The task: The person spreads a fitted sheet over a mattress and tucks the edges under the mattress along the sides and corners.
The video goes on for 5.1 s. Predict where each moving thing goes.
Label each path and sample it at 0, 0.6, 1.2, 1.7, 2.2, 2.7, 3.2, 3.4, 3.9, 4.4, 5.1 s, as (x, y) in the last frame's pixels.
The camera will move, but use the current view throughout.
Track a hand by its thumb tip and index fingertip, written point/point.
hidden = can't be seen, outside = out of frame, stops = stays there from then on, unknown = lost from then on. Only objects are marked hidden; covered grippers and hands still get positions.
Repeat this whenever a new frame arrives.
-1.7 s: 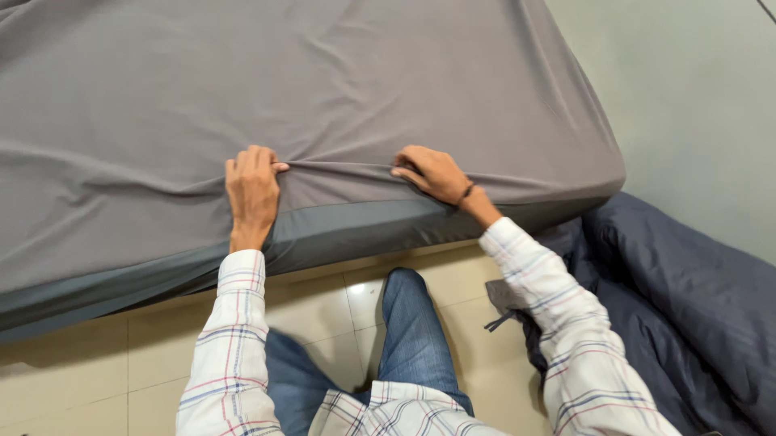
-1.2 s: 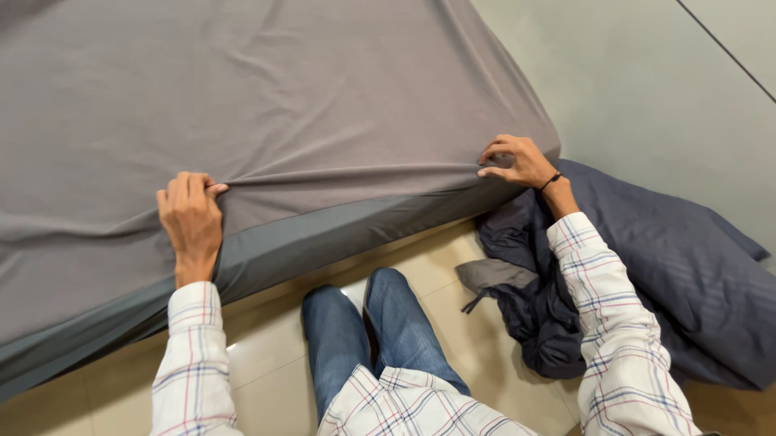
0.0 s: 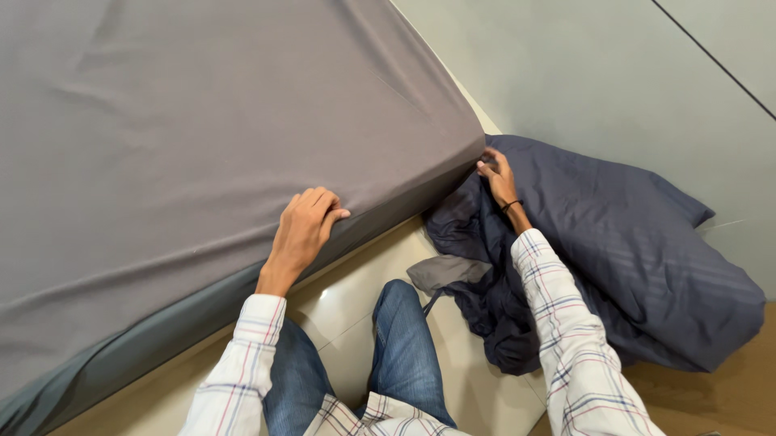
gray fitted sheet: (200, 127) (224, 128) (231, 139) (241, 142) (245, 144) (226, 129) (230, 119) (228, 118) (213, 124) (206, 121) (146, 146)
left hand: (349, 212)/(334, 211) (353, 212)/(338, 207) (359, 217)/(340, 204) (360, 217)/(340, 204) (358, 219)/(341, 205) (357, 209)/(345, 206) (384, 198)/(373, 186) (390, 194)/(385, 190) (387, 185)/(384, 184) (364, 186)/(346, 164) (236, 230)/(206, 205)
right hand: (481, 160)/(484, 152) (501, 143)/(501, 141) (446, 183)/(438, 188) (440, 174)/(435, 179) (459, 164)/(452, 166) (476, 150)/(469, 149) (489, 126)/(487, 125) (474, 111)/(480, 120) (476, 70)/(480, 78) (472, 98)/(478, 103) (379, 134)/(373, 115)

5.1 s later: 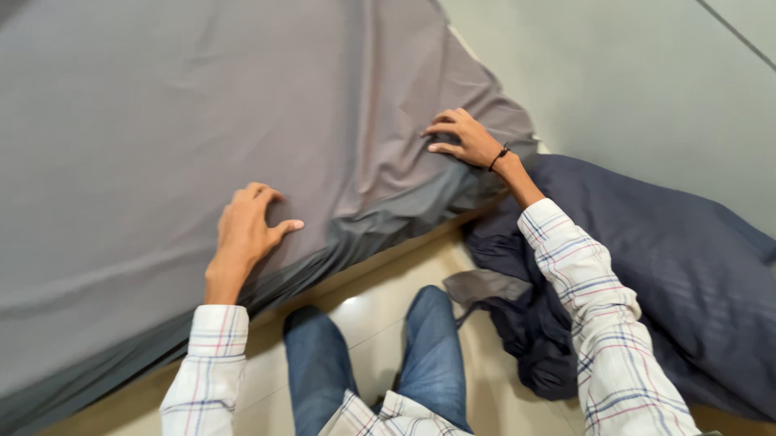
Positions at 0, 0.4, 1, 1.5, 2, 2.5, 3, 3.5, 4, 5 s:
gray fitted sheet: (236, 139) (196, 159) (179, 161) (178, 168) (171, 176) (166, 177) (166, 168) (182, 161) (194, 157) (176, 150)
left hand: (300, 219)/(278, 194) (280, 216)/(275, 216) (195, 234)/(161, 222) (195, 240)/(179, 240) (160, 275)/(151, 270) (142, 286)/(133, 283) (96, 279)/(80, 277) (164, 334)/(155, 321) (71, 346)/(63, 338) (141, 247)/(125, 248)
right hand: (434, 144)/(430, 126) (421, 139)/(424, 131) (399, 144)/(398, 133) (377, 155)/(382, 149) (368, 172)/(374, 164) (385, 167)/(389, 161) (411, 169)/(409, 161) (512, 174)/(510, 156) (491, 190)/(489, 183) (391, 162)/(392, 131)

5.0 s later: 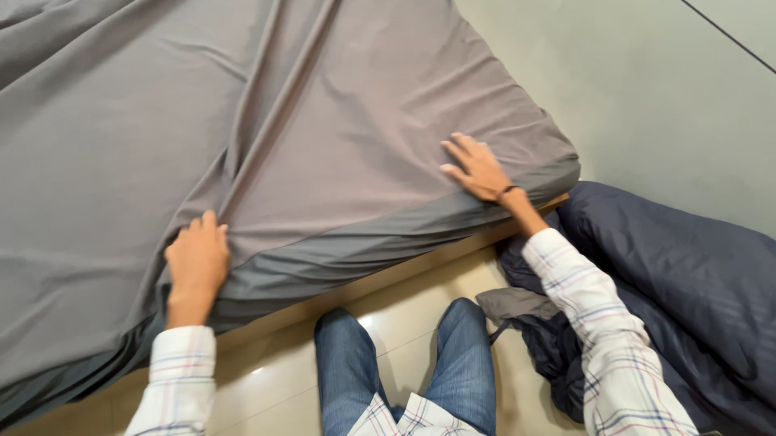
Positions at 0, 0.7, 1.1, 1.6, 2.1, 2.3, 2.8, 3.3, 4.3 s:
gray fitted sheet: (267, 145) (184, 186) (150, 199) (72, 214) outside outside outside outside outside
left hand: (228, 226)/(215, 226) (218, 276)/(203, 242) (216, 273)/(195, 246) (180, 291)/(178, 276) outside outside outside outside outside
right hand: (445, 169)/(446, 143) (294, 232)/(292, 190) (191, 280)/(168, 251) (125, 270)/(117, 260) outside outside outside outside outside

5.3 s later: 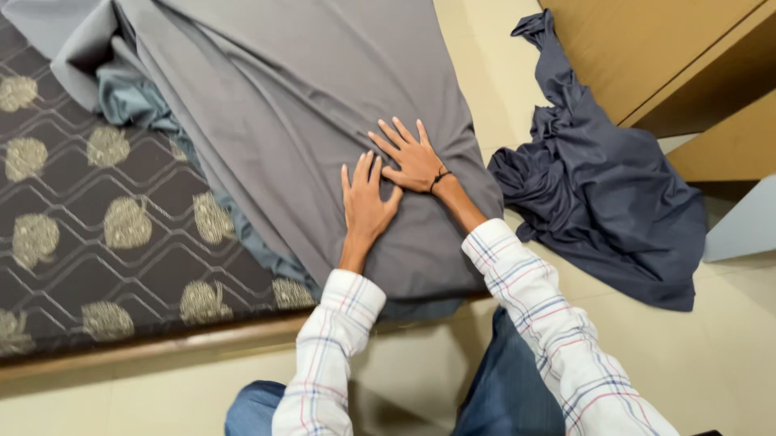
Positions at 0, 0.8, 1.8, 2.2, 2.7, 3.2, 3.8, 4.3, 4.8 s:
gray fitted sheet: (315, 103) (321, 151) (331, 146) (301, 175) (311, 164) (306, 161) (290, 162) (286, 169) (263, 197)
left hand: (398, 187)/(377, 157) (369, 318)/(378, 277) (275, 267)/(280, 259) (211, 331)/(219, 313) (214, 333)/(226, 316) (196, 295)/(208, 285) (203, 313)/(214, 314) (250, 310)/(239, 294) (92, 383)/(117, 351)
right hand: (383, 171)/(370, 133) (422, 315)/(404, 265) (353, 312)/(352, 276) (353, 336)/(333, 305) (364, 307)/(362, 287) (498, 178)/(506, 183) (444, 261)/(451, 238) (289, 355)/(280, 301) (267, 342)/(261, 333)

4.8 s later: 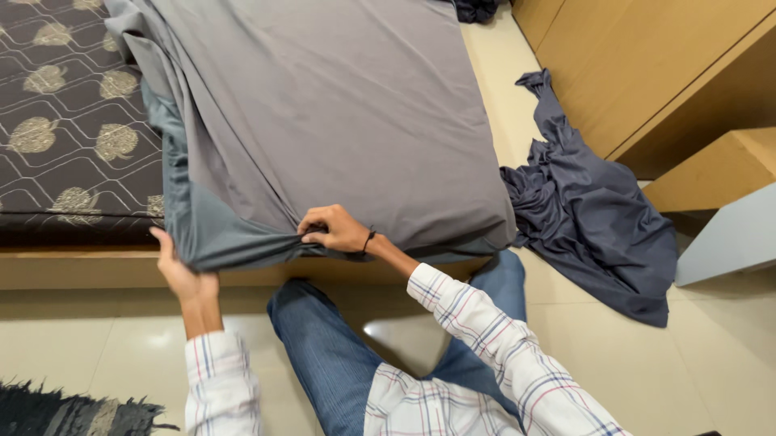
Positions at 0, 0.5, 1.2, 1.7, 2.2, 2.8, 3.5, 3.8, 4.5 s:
gray fitted sheet: (327, 115) (330, 123) (342, 123) (319, 112) (299, 93) (301, 85) (265, 83) (237, 82) (211, 88)
left hand: (157, 236)/(182, 217) (234, 222)/(234, 221) (234, 248)/(234, 248) (163, 207)/(170, 211) (146, 196)/(141, 189) (93, 160)/(116, 161) (63, 118)/(68, 118) (69, 111)/(76, 109) (97, 135)/(88, 114)
right hand: (303, 239)/(299, 232) (294, 248)/(296, 235) (208, 205)/(209, 197) (195, 283)/(169, 279) (126, 182)/(140, 173) (92, 176)/(106, 180) (85, 179)/(106, 181) (91, 172)/(113, 178) (91, 170)/(124, 149)

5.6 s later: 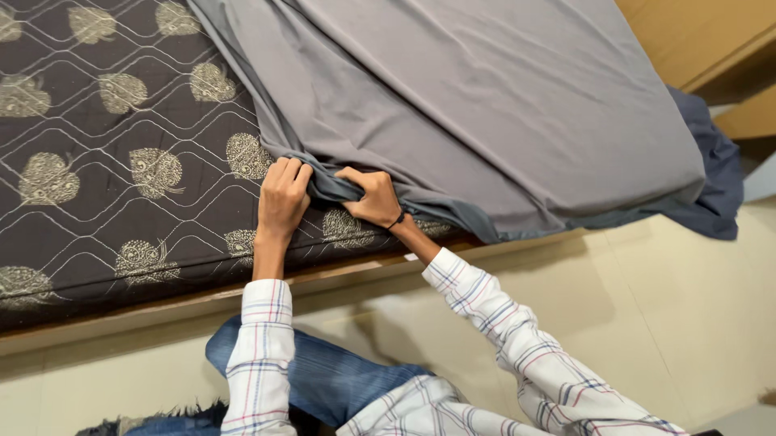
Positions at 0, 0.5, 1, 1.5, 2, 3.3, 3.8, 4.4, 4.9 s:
gray fitted sheet: (449, 97) (426, 133) (404, 126) (408, 116) (380, 130) (370, 121) (373, 112) (376, 109) (308, 122)
left hand: (301, 183)/(308, 169) (320, 204)/(322, 186) (336, 214)/(335, 197) (321, 208)/(325, 198) (254, 206)/(255, 211) (223, 208)/(223, 190) (191, 177)/(197, 164) (224, 176)/(241, 174) (80, 217)/(107, 208)
right hand: (342, 197)/(335, 175) (349, 221)/(332, 188) (346, 233)/(343, 215) (326, 226)/(334, 210) (307, 296)/(322, 290) (280, 222)/(273, 204) (306, 220)/(282, 188) (278, 217)/(273, 226) (275, 224)/(287, 232)

